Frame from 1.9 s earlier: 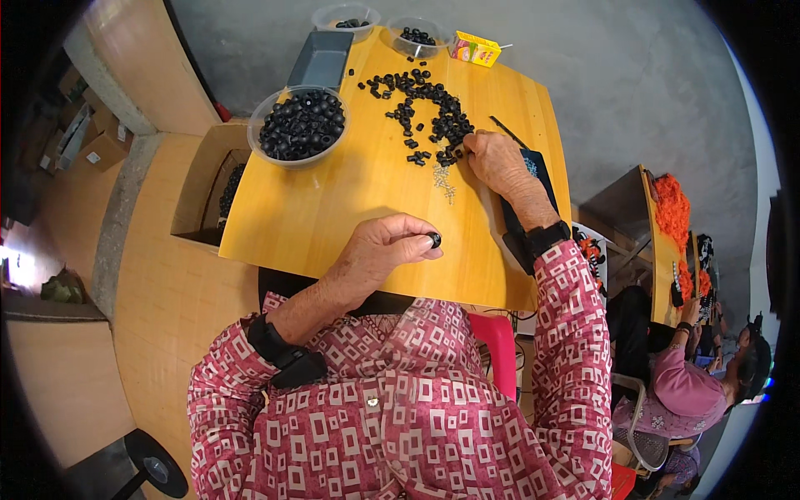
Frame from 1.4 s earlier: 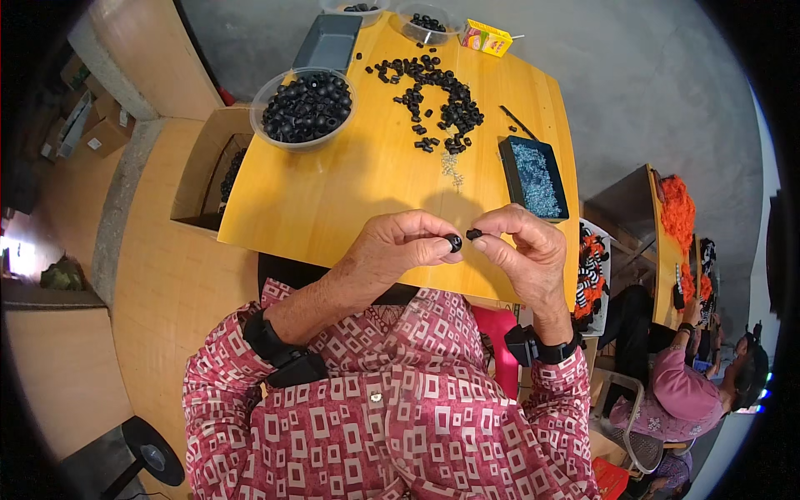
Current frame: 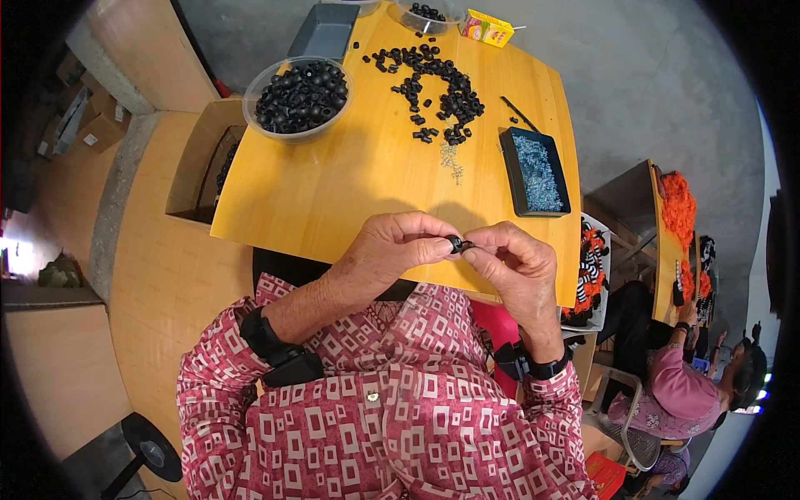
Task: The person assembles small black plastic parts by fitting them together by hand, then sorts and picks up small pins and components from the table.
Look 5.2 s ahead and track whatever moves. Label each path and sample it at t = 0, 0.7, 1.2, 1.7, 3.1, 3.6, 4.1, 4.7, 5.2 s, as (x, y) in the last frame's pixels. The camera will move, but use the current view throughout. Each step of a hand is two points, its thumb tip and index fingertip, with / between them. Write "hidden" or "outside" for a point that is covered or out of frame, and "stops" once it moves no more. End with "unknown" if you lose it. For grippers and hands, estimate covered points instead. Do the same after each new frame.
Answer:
round black plastic cord-lock shell: (454, 244) (454, 247) (450, 249) (446, 248) (449, 242) (446, 246) (445, 242) (444, 250) (447, 259)
small black plastic plunger: (468, 245) (466, 245) (458, 249) hidden (454, 240) (452, 243) (453, 236) (449, 245) (453, 249)
right hand: (469, 257)/(468, 242) (475, 253)/(469, 240) (465, 257)/(458, 241) (455, 263)/(449, 238) (461, 250)/(460, 234) (455, 257)/(456, 237) (448, 263)/(463, 223) (443, 262)/(454, 236) (444, 262)/(457, 240)

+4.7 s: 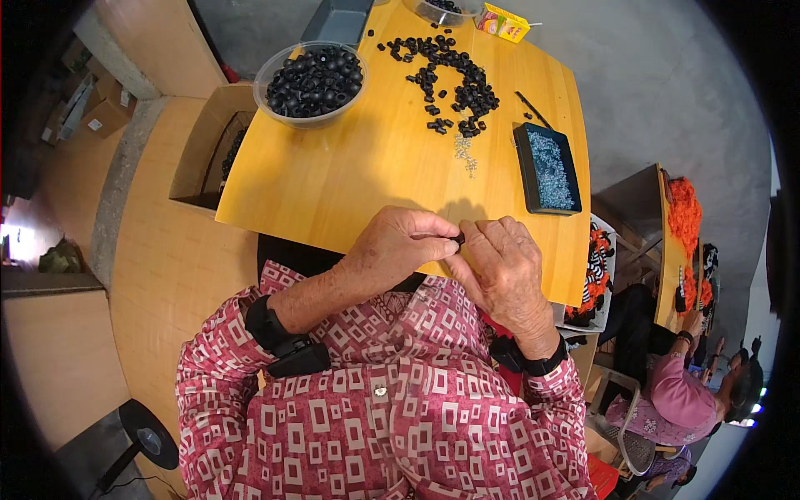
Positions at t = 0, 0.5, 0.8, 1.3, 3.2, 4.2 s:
round black plastic cord-lock shell: (456, 242) (459, 251) (458, 252) (454, 249) (460, 212) hidden
left hand: (449, 246)/(451, 237) (454, 237)/(458, 242) (451, 257)/(449, 256) (443, 252)/(442, 249) (447, 197)/(457, 182) (210, 123)/(216, 115)
right hand: (455, 254)/(468, 228) (456, 254)/(471, 233) (458, 259)/(473, 245) (449, 262)/(465, 244) (453, 215)/(470, 201) unknown

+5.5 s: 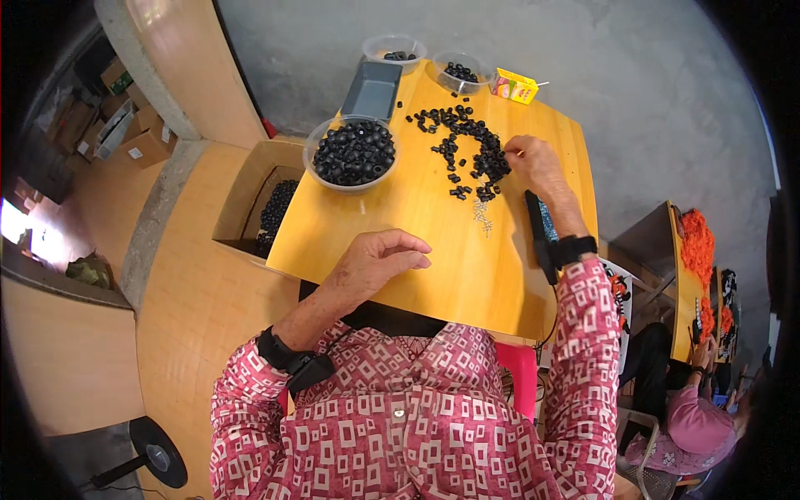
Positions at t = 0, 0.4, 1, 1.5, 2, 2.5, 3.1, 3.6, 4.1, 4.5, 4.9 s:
round black plastic cord-lock shell: hidden (496, 162) (449, 224) (433, 232) (428, 231) (431, 232) (432, 234) (437, 240) (449, 257) (457, 264) (457, 265)
tiny metal spring: hidden hidden hidden hidden hidden (488, 211) (492, 229) (510, 222) (489, 252) (463, 266) (459, 266)
left hand: (419, 257)/(425, 255) (419, 256)/(426, 254) (436, 227)/(442, 221) (431, 236)/(437, 226) (429, 236)/(433, 226) (429, 235)/(434, 226) (431, 238)/(434, 228) (434, 243)/(440, 234) (446, 261)/(451, 249) (453, 267)/(457, 257) (453, 269)/(458, 259)
right hand: (512, 154)/(509, 149) (502, 169)/(500, 162) (462, 224)/(459, 206) (503, 217)/(501, 204) (502, 220)/(502, 214) (498, 215)/(500, 210) (498, 233)/(502, 226) (513, 239)/(513, 228) (499, 254)/(502, 248) (472, 272)/(473, 266) (464, 275)/(469, 265)

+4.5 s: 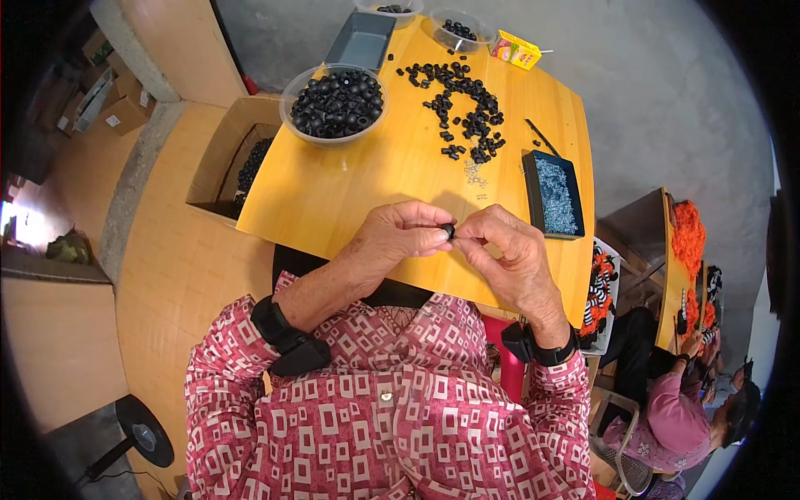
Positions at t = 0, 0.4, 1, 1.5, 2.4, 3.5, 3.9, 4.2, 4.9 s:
round black plastic cord-lock shell: (448, 231) (447, 233) (443, 234) (430, 217) (425, 205) (427, 212) (437, 226) (440, 228) (445, 238)
small black plastic plunger: hidden hidden hidden (464, 150) (439, 214) (436, 225) (460, 226) (459, 230) (459, 236)
left hand: (443, 234)/(448, 223) (444, 237)/(448, 225) (438, 234)/(441, 226) (424, 218)/(429, 213) (418, 208)/(421, 198) (423, 219)/(425, 202) (430, 231)/(438, 217) (432, 228)/(439, 221) (439, 240)/(445, 231)
right hand: (465, 241)/(466, 234) (456, 244)/(462, 233) (457, 253)/(457, 236) (472, 154)/(474, 147) (444, 222)/(443, 209) (441, 235)/(446, 220) (469, 235)/(471, 220) (467, 239)/(469, 225) (469, 244)/(470, 230)

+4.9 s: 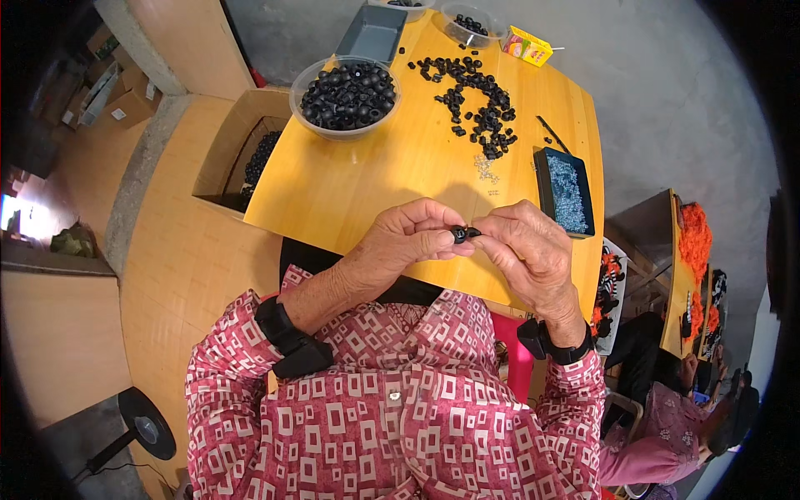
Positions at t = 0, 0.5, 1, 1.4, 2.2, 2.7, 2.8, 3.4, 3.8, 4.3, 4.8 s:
round black plastic cord-lock shell: (458, 234) (456, 235) (456, 233) (453, 233) (451, 230) (454, 240) (452, 242) (457, 238) (459, 239) (459, 251) (459, 252)
small black plastic plunger: (472, 232) (464, 233) (462, 229) (457, 230) (456, 225) (463, 236) (460, 238) (461, 233) (464, 231) (465, 246) (465, 248)
left hand: (451, 236)/(458, 227) (450, 236)/(459, 225) (450, 235)/(462, 224) (446, 235)/(457, 229) (446, 233)/(455, 231) (452, 247)/(461, 238) (448, 249)/(455, 241) (452, 234)/(460, 236) (452, 242)/(457, 243) (455, 256)/(456, 253) (450, 257)/(452, 254)
right hand: (482, 241)/(483, 227) (475, 244)/(474, 226) (463, 247)/(465, 220) (456, 249)/(462, 219) (457, 249)/(466, 207) (460, 252)/(473, 223) (459, 254)/(471, 227) (450, 250)/(464, 222) (460, 251)/(474, 225) (463, 266)/(478, 250) (458, 261)/(479, 257)

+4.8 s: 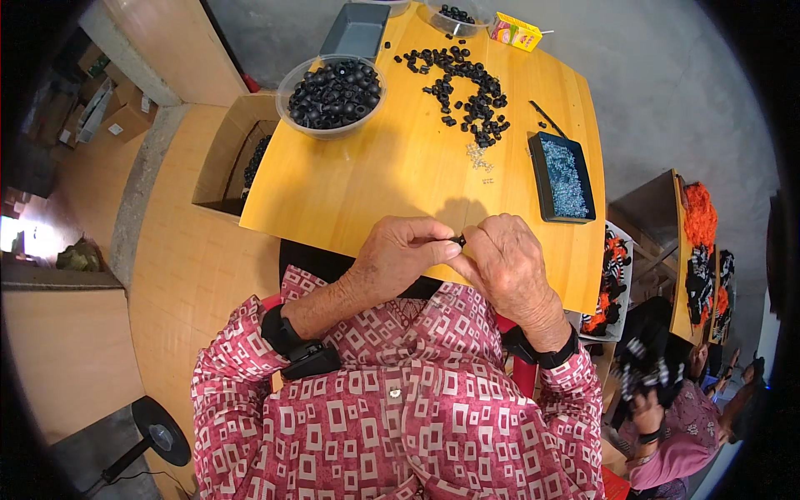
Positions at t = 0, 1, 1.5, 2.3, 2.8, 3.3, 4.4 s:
round black plastic cord-lock shell: (455, 244) hidden hidden (458, 218) (446, 231) (454, 227) hidden
left hand: (447, 249)/(449, 246) (438, 190)/(468, 199) (447, 217)/(451, 207) (445, 200)/(453, 203) (446, 182)/(481, 201) (444, 219)/(450, 209) outside
right hand: (454, 252)/(475, 247) (429, 246)/(437, 232) (451, 227)/(469, 223) (449, 228)/(474, 221) (434, 235)/(457, 230) (445, 230)/(470, 231) (450, 239)/(463, 240)

